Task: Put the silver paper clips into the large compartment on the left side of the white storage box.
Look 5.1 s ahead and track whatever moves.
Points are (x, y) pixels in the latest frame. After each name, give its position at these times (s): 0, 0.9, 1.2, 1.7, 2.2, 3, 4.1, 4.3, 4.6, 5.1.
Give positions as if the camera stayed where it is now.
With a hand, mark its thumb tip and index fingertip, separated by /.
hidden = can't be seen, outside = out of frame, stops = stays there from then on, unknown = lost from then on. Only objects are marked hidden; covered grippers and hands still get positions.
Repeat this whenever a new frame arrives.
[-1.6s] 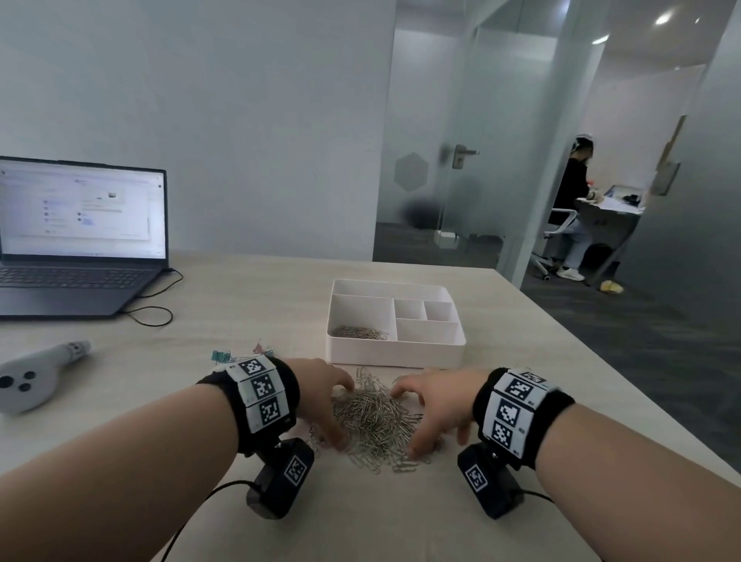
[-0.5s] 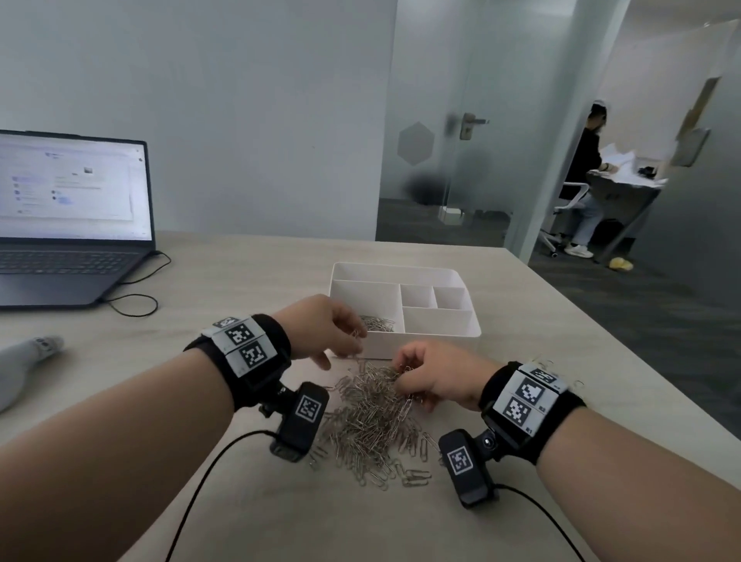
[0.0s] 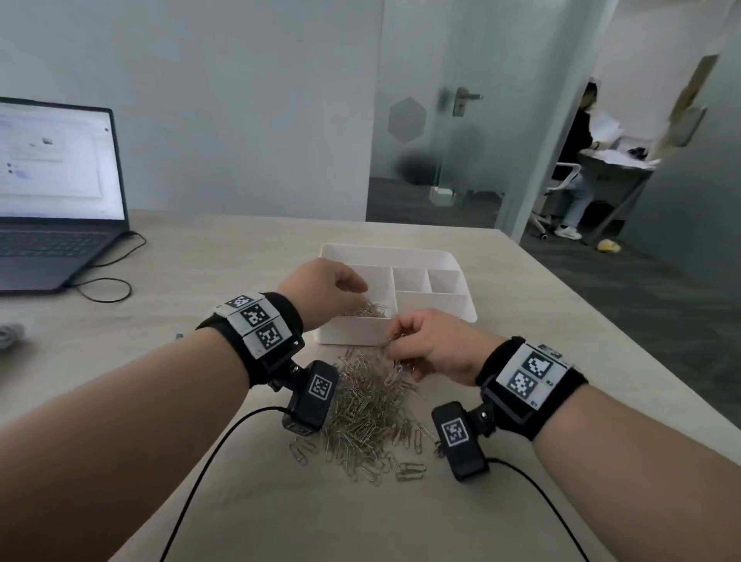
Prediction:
left hand: (366, 298)/(368, 289) (366, 430)/(357, 352) (363, 420)/(365, 372) (348, 399)/(358, 392) (357, 341)/(363, 335) (349, 300)/(348, 304) (374, 438)/(368, 379) (368, 457)/(375, 387) (362, 421)/(373, 395) (355, 382)/(367, 374)
right hand: (385, 358)/(384, 347) (358, 314)/(367, 311) (380, 428)/(374, 362) (396, 410)/(378, 388) (386, 379)/(381, 367) (368, 326)/(367, 314) (368, 436)/(360, 363) (392, 462)/(369, 376) (390, 425)/(381, 395) (383, 388)/(375, 383)

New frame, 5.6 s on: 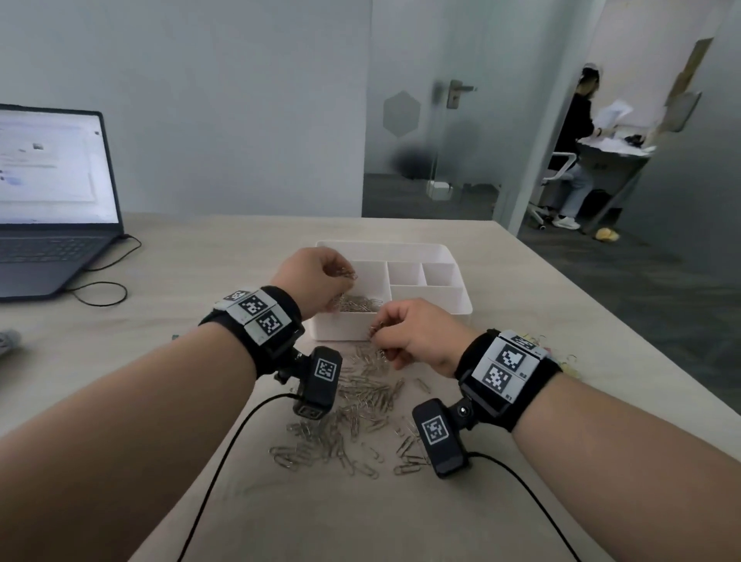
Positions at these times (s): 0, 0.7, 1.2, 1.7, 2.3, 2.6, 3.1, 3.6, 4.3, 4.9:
silver paper clips: (361, 415) (361, 415) (361, 415) (361, 415) (361, 415) (361, 415) (361, 415) (361, 415) (368, 422) (365, 396)
left hand: (351, 281)/(352, 277) (331, 314)/(338, 317) (357, 369)/(364, 367) (320, 358)/(360, 359) (321, 391)/(353, 366) (315, 385)/(325, 359) (321, 380)/(330, 339) (337, 409)/(318, 361) (344, 430)/(344, 403) (364, 418)/(364, 428)
right hand: (374, 344)/(373, 337) (342, 292)/(339, 285) (401, 341)/(381, 339) (419, 344)/(391, 344) (411, 366)/(385, 346) (409, 369)/(389, 359) (440, 349)/(408, 332) (408, 378)/(387, 374) (395, 427)/(383, 393) (378, 399)/(380, 404)

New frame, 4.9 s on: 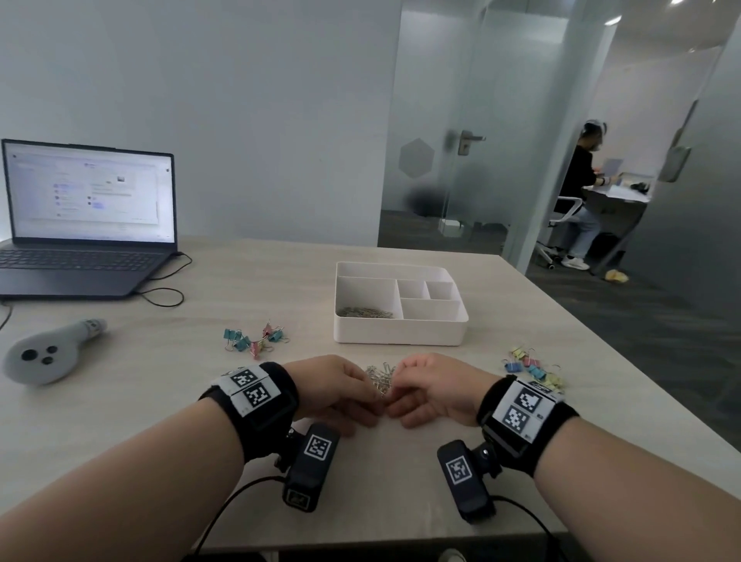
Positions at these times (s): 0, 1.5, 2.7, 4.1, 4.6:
silver paper clips: (381, 380) (379, 360) (374, 378) stops
left hand: (379, 397)/(379, 405) (378, 367)/(376, 363) (366, 301)/(370, 302) (375, 398)/(365, 368) (372, 375)/(370, 368)
right hand: (390, 384)/(392, 387) (384, 371)/(380, 365) (387, 298)/(369, 298) (381, 404)/(381, 359) (372, 386)/(375, 376)

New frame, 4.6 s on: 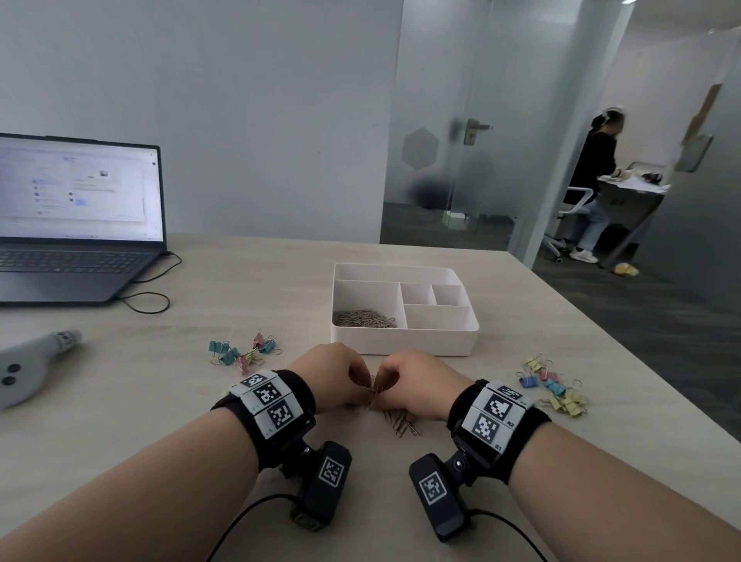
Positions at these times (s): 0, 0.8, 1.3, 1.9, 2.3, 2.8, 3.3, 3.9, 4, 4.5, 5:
left hand: (372, 394)/(370, 383) (376, 339)/(371, 340) (363, 303)/(364, 296) (366, 397)/(351, 367) (366, 408)/(369, 387) (367, 404)/(359, 368) (369, 400)/(367, 368) (358, 399)/(353, 379) (354, 393)/(352, 384) (369, 403)/(360, 371) (380, 399)/(375, 390)
right hand: (371, 405)/(375, 394) (383, 345)/(380, 339) (376, 303)/(372, 302) (393, 420)/(391, 390) (397, 424)/(394, 407) (385, 402)/(388, 371) (378, 410)/(376, 367) (396, 410)/(395, 388) (398, 403)/(395, 390) (383, 412)/(386, 373) (373, 405)/(371, 393)

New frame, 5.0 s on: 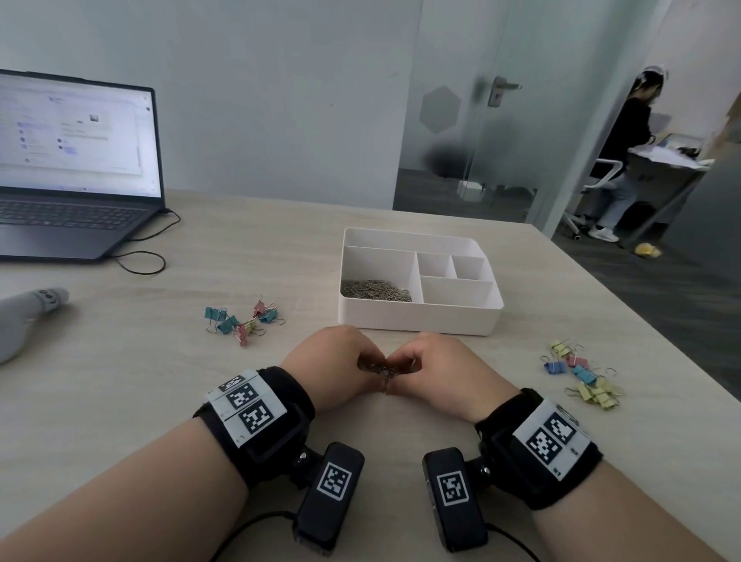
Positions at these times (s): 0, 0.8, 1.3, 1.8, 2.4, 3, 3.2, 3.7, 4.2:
silver paper clips: (386, 371) (388, 365) (390, 290) (385, 290) (376, 291) stops
left hand: (390, 379)/(385, 369) (382, 362)/(387, 354) (378, 283)/(378, 274) (379, 277)/(380, 275) (365, 343)/(366, 339) (372, 361)/(364, 362) (381, 385)/(378, 352) (385, 370)/(386, 366) (374, 374)/(380, 362)
right hand: (382, 386)/(381, 372) (390, 363)/(392, 364) (401, 289)/(403, 292) (394, 280)/(388, 274) (400, 374)/(411, 372) (399, 365)/(408, 366) (387, 380)/(396, 363) (387, 377)/(382, 370) (397, 378)/(391, 378)

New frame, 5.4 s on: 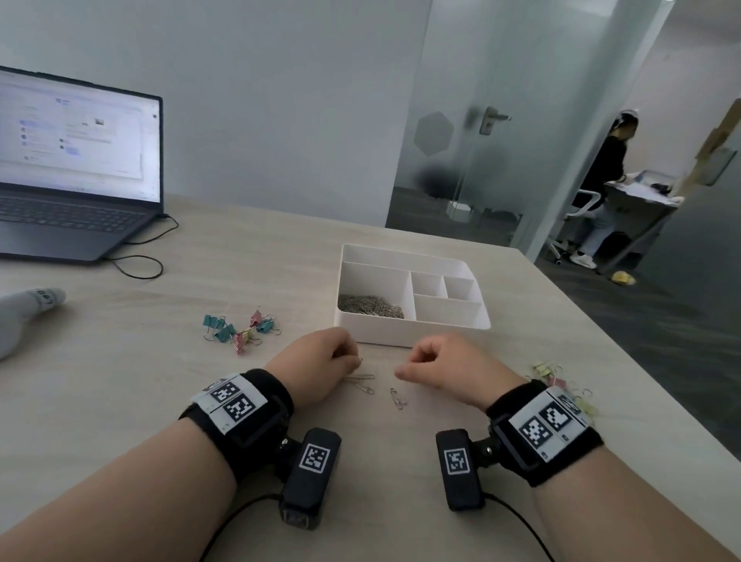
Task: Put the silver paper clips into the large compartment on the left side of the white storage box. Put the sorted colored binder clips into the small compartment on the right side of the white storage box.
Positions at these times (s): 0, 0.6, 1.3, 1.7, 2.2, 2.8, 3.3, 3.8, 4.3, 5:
left hand: (359, 358)/(355, 361) (364, 286)/(372, 287) (362, 391)/(363, 375) (361, 391)/(359, 391) (369, 388)/(367, 388) (373, 276)/(380, 277) (385, 386)/(376, 372) (377, 392)/(382, 389) (379, 288)/(378, 289) (292, 325)/(268, 295)
right hand: (394, 372)/(411, 374) (396, 413)/(400, 411) (407, 323)/(411, 329) (408, 290)/(403, 308) (521, 308)/(442, 313) (470, 311)/(454, 332) (443, 334)/(434, 329) (439, 333)/(430, 332) (433, 331)/(425, 335) (500, 337)/(485, 341)

